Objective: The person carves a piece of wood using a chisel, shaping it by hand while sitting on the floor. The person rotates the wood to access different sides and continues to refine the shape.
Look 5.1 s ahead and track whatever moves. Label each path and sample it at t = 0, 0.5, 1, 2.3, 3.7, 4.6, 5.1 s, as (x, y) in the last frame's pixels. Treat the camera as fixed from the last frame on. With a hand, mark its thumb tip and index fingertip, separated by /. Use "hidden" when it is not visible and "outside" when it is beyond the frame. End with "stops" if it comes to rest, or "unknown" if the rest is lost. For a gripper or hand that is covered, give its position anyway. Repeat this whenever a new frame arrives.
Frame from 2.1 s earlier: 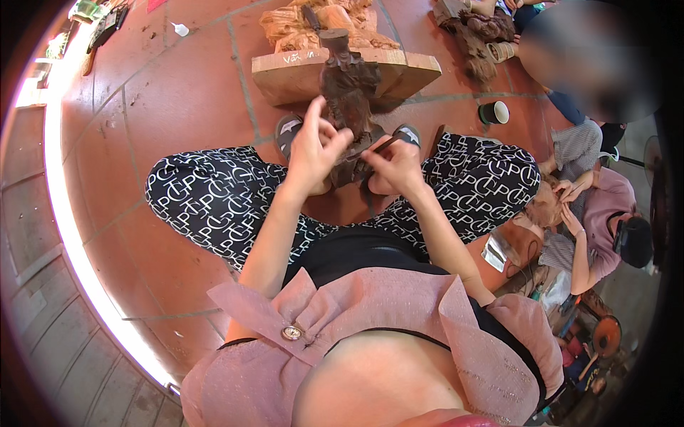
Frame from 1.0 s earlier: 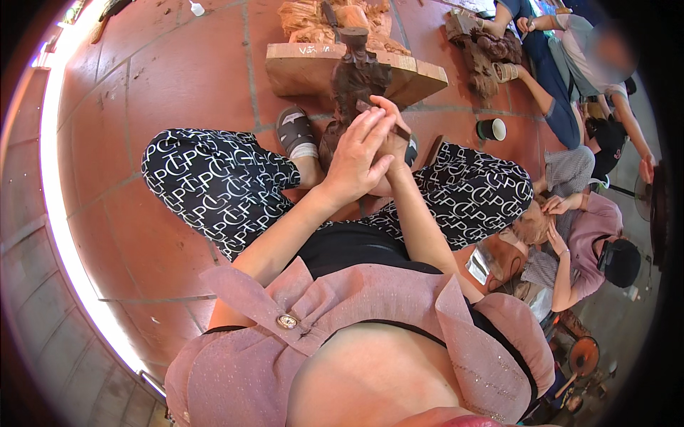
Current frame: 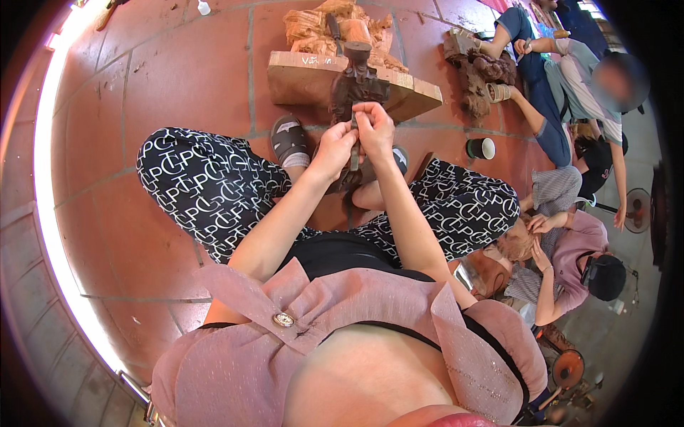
flat metal chisel: (355, 137) (352, 136) (353, 115) (353, 129) (345, 130) (345, 120) (343, 138)
left hand: (358, 127)/(365, 131) (352, 137)/(355, 141) (352, 120)/(354, 131) (354, 140)/(356, 143) (342, 148)/(350, 147) (340, 136)/(349, 139) (339, 156)/(346, 157)
right hand: (361, 113)/(358, 111) (352, 121)/(354, 137) (355, 107)/(354, 120) (359, 131)/(354, 131) (348, 127)/(344, 141) (348, 115)/(345, 130) (347, 131)/(344, 144)

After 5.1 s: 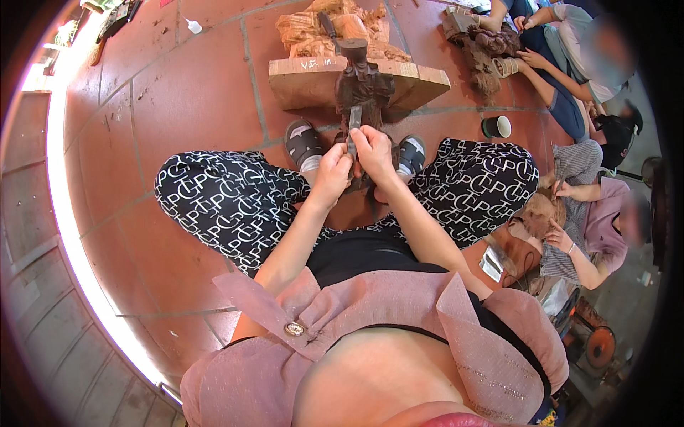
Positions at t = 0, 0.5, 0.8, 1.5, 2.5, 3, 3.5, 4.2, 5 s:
flat metal chisel: (353, 136) (352, 118) (353, 123) (357, 123) (353, 131) (352, 127) (353, 115) (348, 114) (351, 128)
left hand: (351, 154)/(359, 155) (348, 140)/(359, 140) (350, 144)/(359, 144) (354, 145)/(361, 147) (351, 146)/(359, 149) (349, 147)/(356, 149) (364, 139)/(365, 133) (357, 136)/(363, 133) (331, 139)/(330, 128)
right hand: (355, 129)/(354, 141) (356, 116)/(355, 131) (355, 121)/(356, 135) (358, 115)/(355, 126) (354, 121)/(352, 132) (350, 118)/(350, 130) (353, 107)/(348, 118) (348, 105)/(342, 119) (358, 108)/(345, 116)

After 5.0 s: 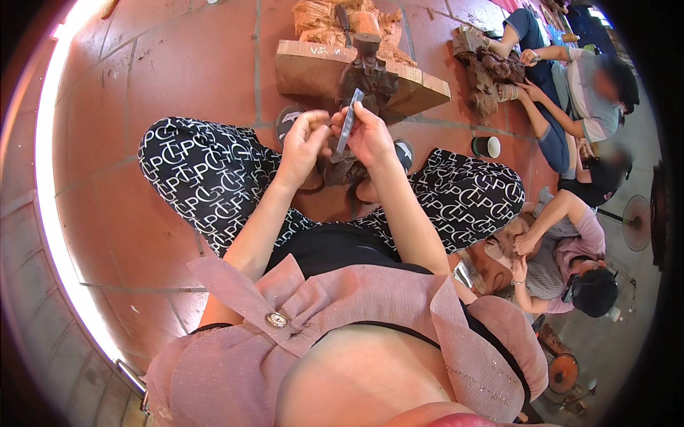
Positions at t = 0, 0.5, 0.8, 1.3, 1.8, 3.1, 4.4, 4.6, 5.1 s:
flat metal chisel: (348, 122) (331, 107) (333, 105) (334, 102) (325, 107) (311, 96) (305, 117) (332, 138) (333, 108)
left hand: (327, 128)/(328, 118) (339, 105)/(340, 104) (341, 106)/(342, 106) (341, 101)/(342, 101) (334, 105)/(338, 107) (315, 86)/(323, 86) (312, 111)/(320, 112) (344, 146)/(342, 134) (339, 109)/(341, 109)
right hand: (359, 103)/(345, 109) (346, 91)/(336, 96) (347, 87)/(337, 92) (347, 85)/(336, 94) (338, 91)/(330, 101) (334, 83)/(329, 92) (329, 109)/(322, 119) (346, 123)/(337, 127) (345, 90)/(339, 99)

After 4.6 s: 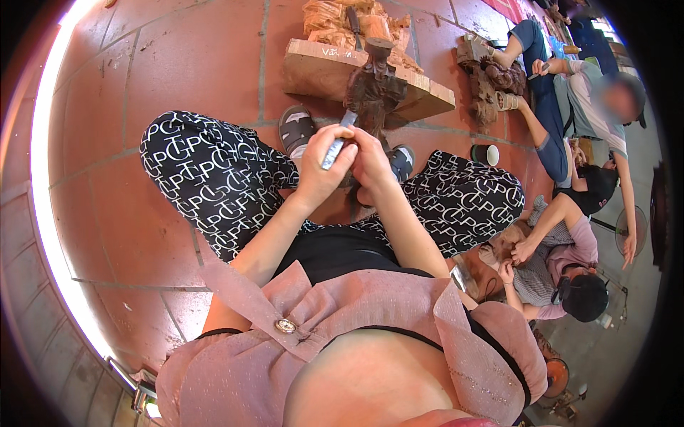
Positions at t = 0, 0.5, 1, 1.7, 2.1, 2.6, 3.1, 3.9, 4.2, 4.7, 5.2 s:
flat metal chisel: (339, 141) (342, 110) (334, 106) (332, 90) (333, 92) (336, 96) (325, 124) (336, 119) (336, 115) (347, 105) (328, 132)
left hand: (351, 149)/(350, 137) (348, 112)/(350, 112) (338, 104)/(345, 104) (318, 86)/(324, 87) (317, 90)/(324, 90) (323, 93)/(331, 94) (331, 122)/(337, 123) (346, 120)/(346, 120) (348, 117)/(348, 118) (354, 112)/(353, 111) (337, 136)/(336, 136)
right hand: (353, 126)/(343, 129) (354, 93)/(347, 102) (351, 92)/(344, 104) (341, 81)/(330, 93) (339, 86)/(330, 97) (344, 88)/(336, 98) (344, 112)/(334, 125) (349, 103)/(342, 109) (351, 100)/(342, 106) (355, 92)/(346, 96) (341, 122)/(337, 134)

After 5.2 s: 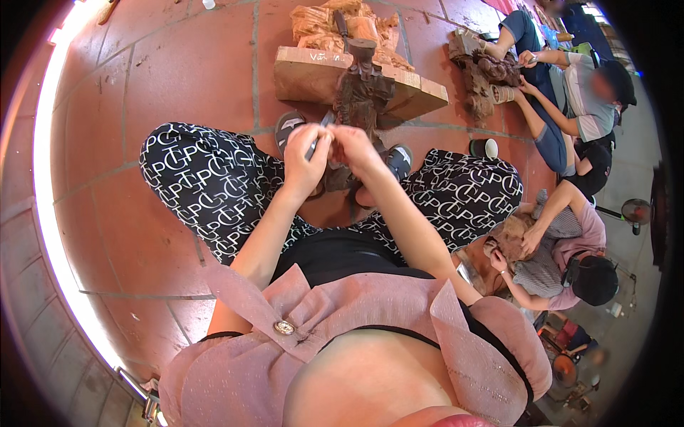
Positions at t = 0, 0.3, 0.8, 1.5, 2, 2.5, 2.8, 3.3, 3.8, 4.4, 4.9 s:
flat metal chisel: (320, 136) (347, 164) (390, 59) (396, 57) (423, 93) (390, 82) (385, 80) (373, 100) (406, 60) (414, 72) (382, 81)
left hand: (328, 139)/(327, 139) (342, 163)/(342, 158) (390, 63)/(393, 54) (392, 65)/(400, 56) (352, 109)/(339, 103) (356, 138)/(335, 111) (356, 138)/(335, 110) (356, 139)/(336, 111) (342, 124)/(327, 109) (364, 90)/(358, 93) (382, 88)/(380, 79)
right hand: (332, 125)/(329, 136) (344, 165)/(346, 159) (358, 77)/(369, 67) (363, 70)/(373, 62) (398, 89)/(399, 94) (367, 99)/(373, 92) (364, 100)/(370, 92) (361, 103)/(366, 93) (388, 61)/(382, 64) (393, 77)/(388, 75) (366, 99)/(377, 92)

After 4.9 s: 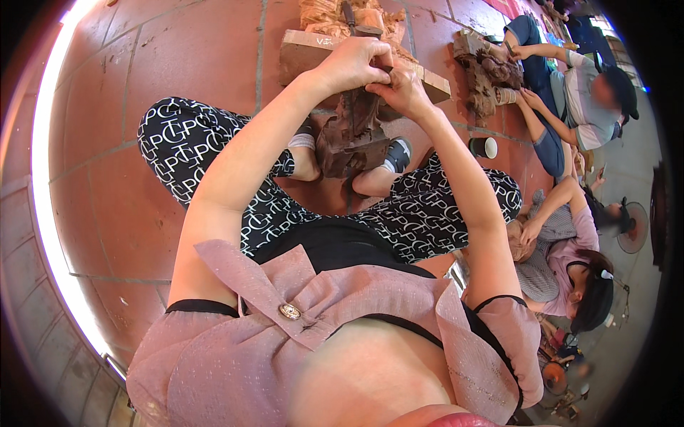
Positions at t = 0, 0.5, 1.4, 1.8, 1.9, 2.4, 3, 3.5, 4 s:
flat metal chisel: (387, 68) (387, 56) (394, 70) (406, 67) (404, 71) (406, 71) (435, 83) (452, 110) (439, 120)
left hand: (387, 74)/(385, 66) (384, 64)/(380, 56) (393, 73)/(389, 64) (402, 75)/(403, 66) (399, 82)/(402, 72) (406, 79)/(407, 70) (345, 74)/(331, 67) (348, 133)/(333, 103) (338, 132)/(326, 107)
right hand: (370, 86)/(382, 80) (370, 77)/(387, 75) (373, 86)/(380, 66) (375, 84)/(380, 67) (375, 90)/(380, 69) (379, 87)/(384, 66) (410, 78)/(411, 76) (437, 97)/(443, 104) (436, 114)/(433, 115)

